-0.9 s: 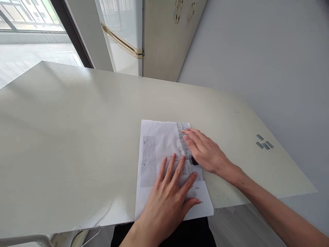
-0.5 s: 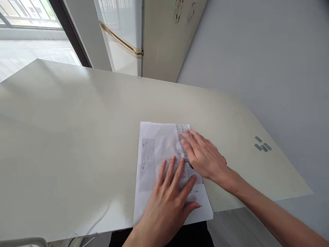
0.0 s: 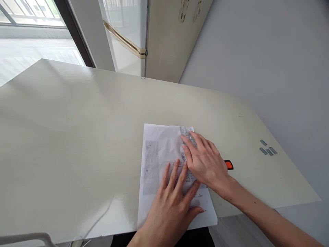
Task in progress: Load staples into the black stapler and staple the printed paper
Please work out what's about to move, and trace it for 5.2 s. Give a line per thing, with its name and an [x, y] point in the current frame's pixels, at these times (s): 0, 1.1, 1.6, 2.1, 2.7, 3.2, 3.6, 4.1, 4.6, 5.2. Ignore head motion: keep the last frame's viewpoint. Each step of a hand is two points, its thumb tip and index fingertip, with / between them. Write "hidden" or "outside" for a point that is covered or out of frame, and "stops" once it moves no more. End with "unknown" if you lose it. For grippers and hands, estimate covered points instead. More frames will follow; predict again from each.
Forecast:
black stapler with orange button: [217, 165] [205, 158] [227, 147] [254, 131] [203, 117] [175, 124] [174, 126] [175, 126] [178, 126] [176, 129]
printed white paper: [173, 175] [153, 170] [173, 144] [228, 138] [233, 142] stops
left hand: [199, 208]/[202, 178] [154, 214]/[168, 187] [183, 176]/[196, 158] [248, 168]/[253, 149] [176, 126]/[170, 133] [166, 129]/[162, 125] [167, 131]/[162, 125] [163, 130]/[160, 126] [145, 112]/[157, 112] [148, 116]/[158, 115]
right hand: [186, 147]/[182, 137] [217, 166]/[214, 151] [238, 155]/[236, 150] [270, 142]/[270, 137] [213, 120]/[212, 117] [186, 126]/[183, 122] [191, 120]/[182, 121] [183, 129]/[182, 123] [191, 134]/[187, 129] [190, 135]/[180, 139]

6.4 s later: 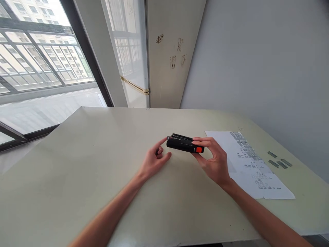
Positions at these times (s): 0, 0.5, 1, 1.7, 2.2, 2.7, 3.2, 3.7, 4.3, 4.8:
black stapler with orange button: [185, 144] [171, 131] [155, 125] [155, 121] stops
printed white paper: [244, 163] [244, 163] [244, 163] [244, 163] [244, 163] [244, 163] [244, 163] [244, 163] [242, 160] [186, 175]
short staple strip: hidden [150, 150] [150, 149] [212, 147] [289, 166] stops
left hand: [172, 155]/[169, 141] [156, 138]/[158, 140] [144, 139]/[155, 136] [155, 138]/[165, 139] [158, 140]/[165, 139] [162, 140]/[163, 146] [163, 142]/[162, 147] [164, 145]/[163, 148] [173, 150]/[174, 162] [185, 170]/[189, 155]
right hand: [192, 150]/[192, 145] [171, 135]/[176, 130] [159, 127]/[160, 121] [214, 152]/[210, 144] [287, 165]/[290, 163] [231, 186]/[225, 192] [217, 185]/[212, 191] [218, 185]/[213, 191] [251, 186]/[249, 171] [242, 199]/[238, 177]

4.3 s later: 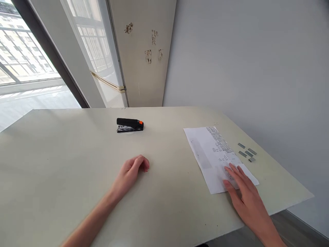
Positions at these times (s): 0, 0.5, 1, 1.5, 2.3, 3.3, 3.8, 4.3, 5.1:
black stapler with orange button: [130, 125] [130, 125] [130, 125] [130, 125] [130, 125] [130, 125] [130, 125] [125, 129] [184, 150]
printed white paper: [217, 157] [164, 182] [156, 182] [155, 181] [136, 192] stops
bunch of staple strips: [247, 152] [247, 152] [248, 150] [207, 135] [153, 131] stops
left hand: [146, 158]/[147, 172] [159, 179]/[163, 161] [147, 166]/[151, 160] [145, 167]/[156, 164] [146, 169]/[152, 160] [143, 167]/[148, 159] [145, 169]/[149, 160] [145, 169]/[148, 161] [143, 167]/[147, 157]
right hand: [224, 184]/[223, 168] [215, 203]/[210, 179] [241, 150]/[254, 144] [203, 132]/[202, 131] [155, 114]/[146, 122] [162, 120]/[159, 124] [152, 125]/[152, 125] [122, 129]/[121, 124] [186, 152]/[180, 145]

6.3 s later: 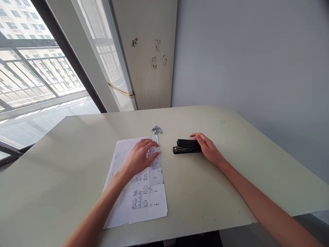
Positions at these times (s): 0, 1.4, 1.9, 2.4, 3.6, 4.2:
black stapler with orange button: [188, 146] [189, 153] stops
silver staple strip: hidden hidden [164, 143] [161, 151] [167, 155] [173, 157]
left hand: [160, 153]/[160, 148] [164, 131]/[160, 134] [168, 145]/[168, 146] [161, 151]/[165, 147] [175, 158]/[177, 154] [173, 159]/[174, 157]
right hand: [197, 136]/[191, 141] [194, 141]/[195, 151] [195, 142]/[196, 152] [196, 143]/[197, 152] stops

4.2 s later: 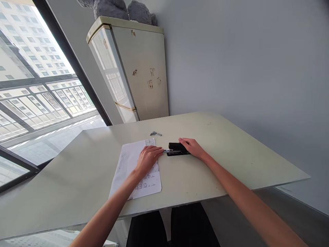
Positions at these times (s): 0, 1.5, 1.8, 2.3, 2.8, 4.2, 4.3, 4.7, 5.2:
black stapler with orange button: [178, 149] [178, 149] [178, 149] [179, 149] [179, 153] [177, 161] [177, 160] [178, 162] [179, 162]
printed white paper: [137, 167] [137, 167] [137, 167] [137, 167] [137, 167] [139, 180] [139, 180] [140, 180] [150, 179]
left hand: [164, 152]/[166, 151] [164, 150]/[163, 150] [163, 150]/[163, 151] [163, 153]/[162, 152] [173, 160]/[167, 160] [148, 213]/[155, 195] [145, 211]/[154, 195] [147, 210]/[155, 195] [166, 211]/[169, 189]
right hand: [180, 139]/[185, 146] [180, 139]/[186, 147] [179, 139]/[186, 146] [179, 139]/[183, 147] [177, 142]/[177, 148] [172, 148]/[177, 158] [168, 146]/[173, 156] [160, 145]/[162, 148] [161, 148]/[162, 146]

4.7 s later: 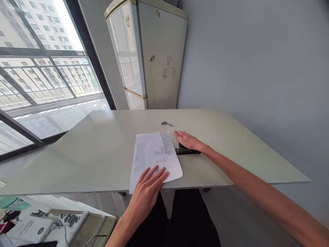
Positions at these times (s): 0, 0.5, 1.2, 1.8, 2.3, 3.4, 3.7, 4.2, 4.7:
printed white paper: [155, 158] [164, 159] [167, 156] stops
left hand: [161, 184]/[171, 171] [178, 186]/[182, 169] [180, 166]/[181, 154] [181, 167]/[182, 155] stops
right hand: [174, 131]/[172, 136] [174, 135]/[172, 133] [175, 134]/[172, 135] [175, 136]/[173, 137] [176, 135]/[174, 137] [175, 137]/[174, 138] [175, 138]/[174, 138] [174, 139]/[173, 139] [174, 140]/[173, 139]

